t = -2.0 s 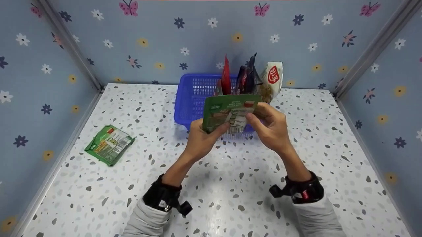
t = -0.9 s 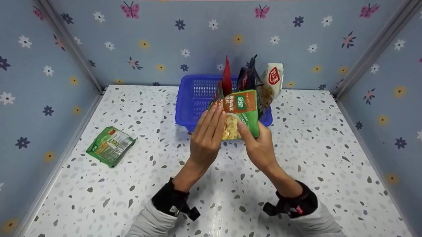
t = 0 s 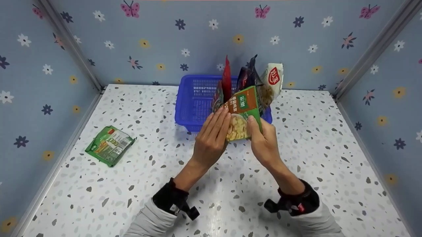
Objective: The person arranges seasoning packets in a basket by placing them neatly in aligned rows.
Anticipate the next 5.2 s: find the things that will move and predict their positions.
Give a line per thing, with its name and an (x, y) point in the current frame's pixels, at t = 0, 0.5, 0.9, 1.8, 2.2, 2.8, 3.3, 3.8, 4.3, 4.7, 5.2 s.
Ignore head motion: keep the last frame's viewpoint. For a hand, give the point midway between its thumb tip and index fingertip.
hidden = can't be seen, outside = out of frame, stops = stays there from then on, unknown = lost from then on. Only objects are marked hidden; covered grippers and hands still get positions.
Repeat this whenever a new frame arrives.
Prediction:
green and brown soup mix packet: (239, 115) (253, 106) (260, 103) (256, 105) (243, 108) (221, 94) (208, 96) (204, 100) (205, 104) (208, 104) (210, 103)
left hand: (225, 118) (214, 121) (196, 119) stops
right hand: (243, 120) (258, 111) (265, 107) (260, 108) (247, 110) (219, 91) (206, 94) (201, 99) (201, 103) (203, 106) (204, 106)

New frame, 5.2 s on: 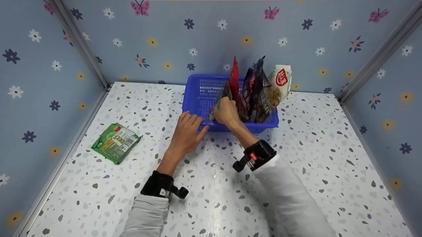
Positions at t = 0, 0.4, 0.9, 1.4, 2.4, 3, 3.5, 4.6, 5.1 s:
yellow and green corn soup packet: (116, 143) (116, 143) (116, 143) (116, 143) (116, 143) (116, 143) (116, 143) (124, 147) (132, 146)
left hand: (201, 121) (201, 121) (201, 121) (201, 121) (201, 121) (184, 115) (129, 116) (109, 133) (119, 129)
right hand: (211, 106) (212, 108) (220, 109) (227, 120) stops

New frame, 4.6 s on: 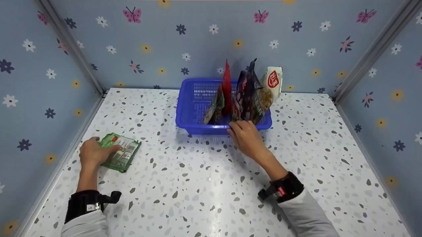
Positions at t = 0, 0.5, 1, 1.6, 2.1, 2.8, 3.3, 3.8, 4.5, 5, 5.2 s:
yellow and green corn soup packet: (119, 152) (127, 151) (137, 136) (192, 132) (217, 139) (215, 138) (219, 140) (221, 139) (237, 124) stops
left hand: (104, 139) (114, 135) (131, 121) (191, 118) (218, 126) (216, 126) (220, 128) (221, 125) (230, 128) stops
right hand: (223, 124) (223, 124) (223, 124) (223, 124) (229, 125) (228, 119) (220, 135) (224, 132) (243, 119) stops

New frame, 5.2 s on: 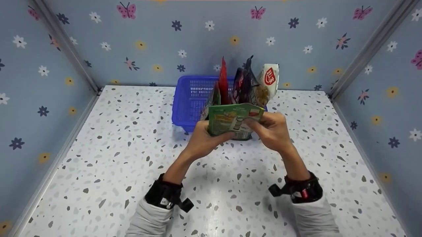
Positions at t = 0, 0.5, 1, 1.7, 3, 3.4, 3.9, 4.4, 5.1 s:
yellow and green corn soup packet: (233, 121) (234, 120) (225, 109) (227, 110) (239, 112) (251, 105) (255, 103) (255, 104) (252, 105)
left hand: (228, 127) (228, 126) (218, 114) (212, 110) (228, 120) (207, 115) (184, 113) (184, 119) (183, 121)
right hand: (239, 116) (240, 114) (243, 105) (230, 115) (245, 109) (257, 107) (262, 100) (261, 101) (257, 103)

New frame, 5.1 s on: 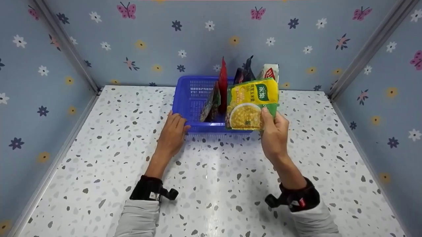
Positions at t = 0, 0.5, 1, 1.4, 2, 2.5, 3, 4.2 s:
yellow and green corn soup packet: (252, 105) (243, 104) (225, 87) (212, 79) (200, 90) (196, 95) (195, 99) hidden
right hand: (257, 103) (247, 102) (226, 84) (210, 75) (195, 88) (191, 97) (190, 101) unknown

